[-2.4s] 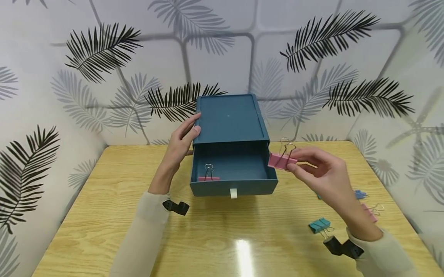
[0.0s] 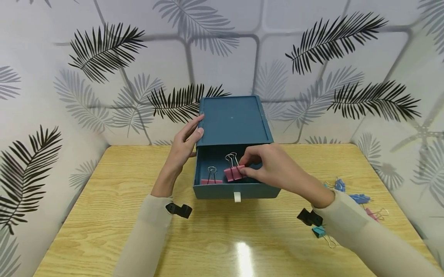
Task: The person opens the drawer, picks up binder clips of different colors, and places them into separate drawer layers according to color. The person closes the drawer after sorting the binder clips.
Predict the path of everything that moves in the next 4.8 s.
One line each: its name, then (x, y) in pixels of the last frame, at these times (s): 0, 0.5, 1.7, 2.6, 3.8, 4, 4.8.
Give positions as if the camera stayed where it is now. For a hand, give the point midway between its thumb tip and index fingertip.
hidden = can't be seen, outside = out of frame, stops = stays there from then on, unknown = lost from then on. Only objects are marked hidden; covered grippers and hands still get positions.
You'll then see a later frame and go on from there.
right hand: (240, 168) (238, 168) (263, 163) (290, 176) (331, 181) (337, 180) (363, 190)

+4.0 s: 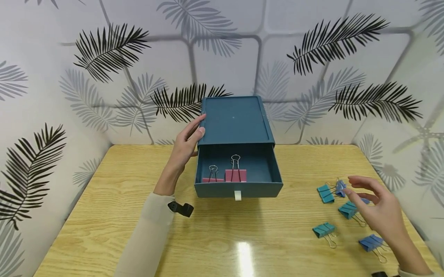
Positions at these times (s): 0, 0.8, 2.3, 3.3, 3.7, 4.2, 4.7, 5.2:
pink binder clip: (371, 217) (371, 217) (373, 218) (380, 208) (384, 200) (376, 193) (370, 187) (354, 187)
right hand: (338, 181) (364, 190) (358, 209) (366, 201) (369, 190) (368, 188) (361, 183) (348, 182)

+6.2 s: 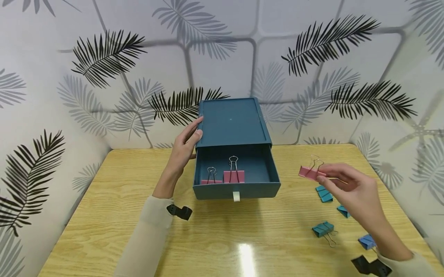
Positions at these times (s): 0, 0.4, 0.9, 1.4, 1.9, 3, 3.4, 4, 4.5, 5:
pink binder clip: (312, 173) (305, 170) (298, 164) (284, 163) (269, 161) (251, 164) (250, 166) (253, 169) stops
right hand: (314, 172) (307, 170) (301, 165) (288, 163) (273, 161) (256, 161) (253, 162) (255, 159) (269, 161) (273, 179)

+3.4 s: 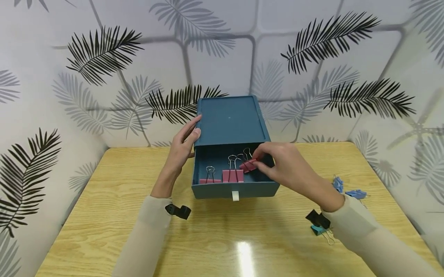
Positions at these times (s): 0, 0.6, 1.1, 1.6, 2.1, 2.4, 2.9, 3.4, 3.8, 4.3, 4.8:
blue drawer with white pull tab: (235, 173) (235, 173) (235, 173) (235, 173) (235, 173) (235, 173) (235, 173) (236, 172) (235, 171) (235, 167) (233, 161)
right hand: (252, 161) (254, 158) (268, 160) (272, 178) (259, 192) (247, 198) (237, 197) (235, 194) (235, 192) (235, 185) (234, 174)

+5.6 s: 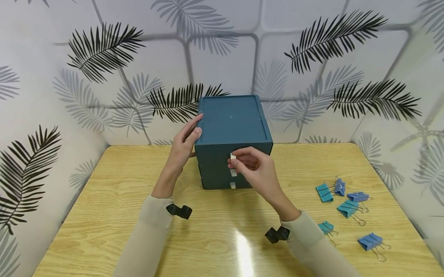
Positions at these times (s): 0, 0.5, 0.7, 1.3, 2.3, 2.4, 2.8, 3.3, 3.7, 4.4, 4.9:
blue drawer with white pull tab: (234, 170) (234, 170) (234, 170) (234, 170) (233, 171) (234, 171) (233, 175) (234, 178) (235, 183) (235, 187) (234, 189)
right hand: (232, 157) (233, 157) (236, 159) (241, 171) (233, 172) (233, 173) (233, 180) (234, 190) (235, 197) (235, 207) (235, 209)

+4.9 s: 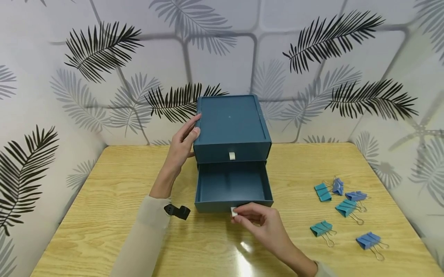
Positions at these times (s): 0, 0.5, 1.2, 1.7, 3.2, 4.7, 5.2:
teal binder clip: (321, 229) (321, 229) (321, 229) (321, 229) (320, 227) (307, 206) (300, 198)
right hand: (234, 209) (237, 210) (275, 203) (301, 202) (307, 221) (297, 198) (293, 189)

